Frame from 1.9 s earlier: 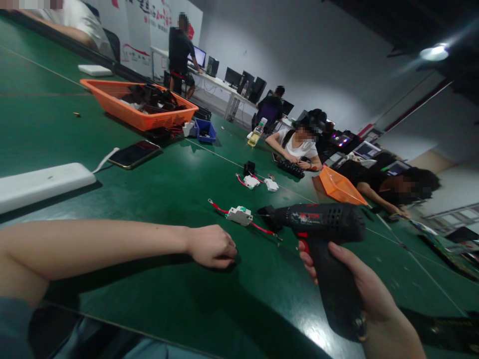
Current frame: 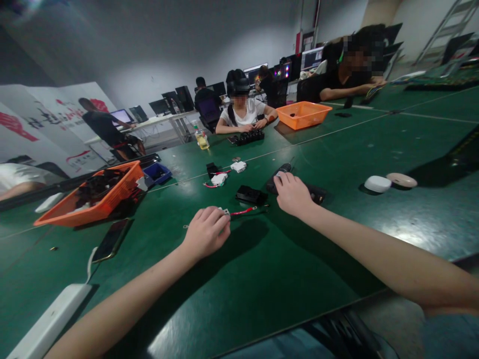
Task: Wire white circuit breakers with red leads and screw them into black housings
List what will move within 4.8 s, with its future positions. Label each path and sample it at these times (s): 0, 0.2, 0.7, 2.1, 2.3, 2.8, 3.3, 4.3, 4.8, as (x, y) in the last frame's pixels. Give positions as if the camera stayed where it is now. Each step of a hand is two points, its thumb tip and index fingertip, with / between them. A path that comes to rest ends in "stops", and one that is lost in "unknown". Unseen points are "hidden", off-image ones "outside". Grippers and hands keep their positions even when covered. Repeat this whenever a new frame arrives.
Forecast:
white circuit breaker with red leads: (217, 214) (218, 215) (215, 216) (214, 216) (215, 216) (216, 216) (210, 219) (200, 227) (199, 228)
black plastic housing: (251, 195) (250, 196) (250, 196) (250, 198) (250, 199) (258, 199) (258, 196) (247, 209) (245, 215)
left hand: (227, 224)/(229, 221) (231, 221)/(237, 211) (229, 222)/(235, 212) (229, 218)/(229, 216) (227, 218)/(228, 216) (226, 217)/(227, 217) (221, 219)/(220, 219) (203, 228)/(206, 228) (204, 228)/(207, 227)
right hand: (278, 193)/(274, 177) (265, 200)/(256, 191) (261, 206)/(254, 195) (264, 206)/(260, 205) (265, 206)/(261, 202) (267, 213)/(270, 201) (263, 205)/(267, 196) (234, 224)/(228, 207) (234, 228)/(229, 215)

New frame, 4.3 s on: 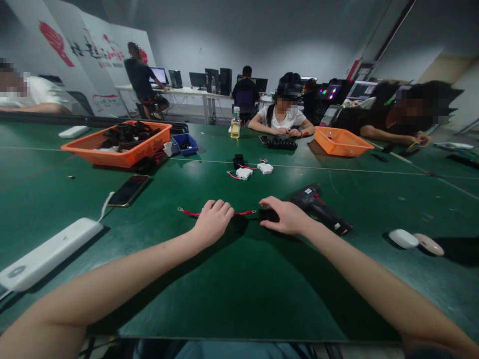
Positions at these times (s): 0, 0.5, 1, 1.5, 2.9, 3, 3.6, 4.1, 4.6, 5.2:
left hand: (228, 215)/(229, 216) (229, 216)/(230, 216) (229, 218)/(242, 212) (230, 218)/(242, 212) (230, 217)/(242, 211) (230, 217)/(242, 211) (230, 217)/(242, 212) (229, 217)/(239, 211) (231, 217)/(235, 211) (233, 215)/(229, 215)

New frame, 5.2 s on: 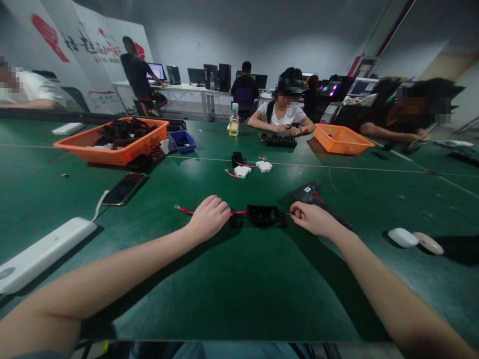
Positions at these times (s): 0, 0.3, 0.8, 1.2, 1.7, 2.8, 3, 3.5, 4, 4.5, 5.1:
small metal screw: (289, 213) (288, 213) (281, 206) hidden hidden hidden hidden hidden hidden hidden hidden
right hand: (293, 217)/(292, 213) (293, 217)/(293, 215) (284, 210)/(286, 209) (254, 210)/(256, 209) (248, 210)/(252, 210) (258, 225)/(255, 212) stops

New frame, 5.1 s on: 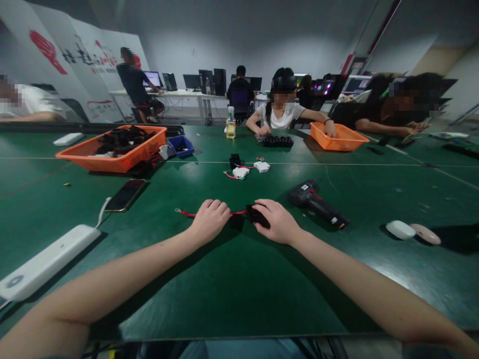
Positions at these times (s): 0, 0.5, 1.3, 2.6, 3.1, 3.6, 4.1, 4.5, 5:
black cordless screwdriver: (317, 202) (317, 202) (314, 202) hidden (302, 215) (293, 214) stops
right hand: (258, 223)/(252, 209) (258, 223)/(252, 208) (314, 197)/(324, 182) unknown

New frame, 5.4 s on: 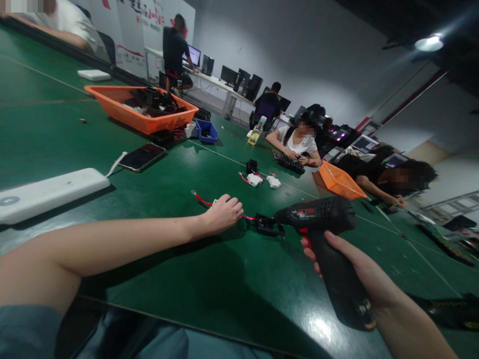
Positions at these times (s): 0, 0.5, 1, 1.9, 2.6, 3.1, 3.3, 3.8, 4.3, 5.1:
black cordless screwdriver: (327, 240) (327, 240) (327, 240) (334, 244) (359, 262) (335, 233) (325, 232) (314, 235) (313, 234) (319, 239)
left hand: (241, 215)/(236, 213) (240, 215)/(236, 213) (241, 215)/(236, 213) (243, 216)/(238, 215) (246, 217)/(241, 216) stops
right hand: (316, 232)/(304, 241) (316, 232)/(304, 240) (316, 231)/(303, 240) (323, 232)/(308, 245) (345, 239)/(328, 257) (327, 230)/(324, 229) (318, 235)/(325, 238) (308, 238)/(315, 239) (309, 238)/(315, 239) (294, 245)/(294, 231)

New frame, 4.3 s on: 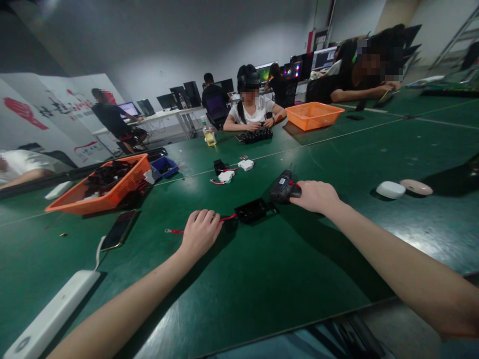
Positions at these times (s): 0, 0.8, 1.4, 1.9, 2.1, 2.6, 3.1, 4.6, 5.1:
left hand: (221, 222)/(219, 219) (219, 222)/(218, 220) (220, 223)/(219, 218) (232, 244)/(231, 240) (234, 253)/(223, 257) (237, 268)/(227, 270) (255, 336)/(241, 328) (257, 332)/(242, 328) (256, 330)/(242, 327)
right hand: (291, 196)/(300, 192) (269, 218)/(264, 204) (268, 217)/(263, 204) (270, 210)/(270, 206) (274, 217)/(289, 223) (267, 260)/(280, 262) (272, 336)/(280, 327) (265, 336)/(277, 325) (265, 337)/(277, 326)

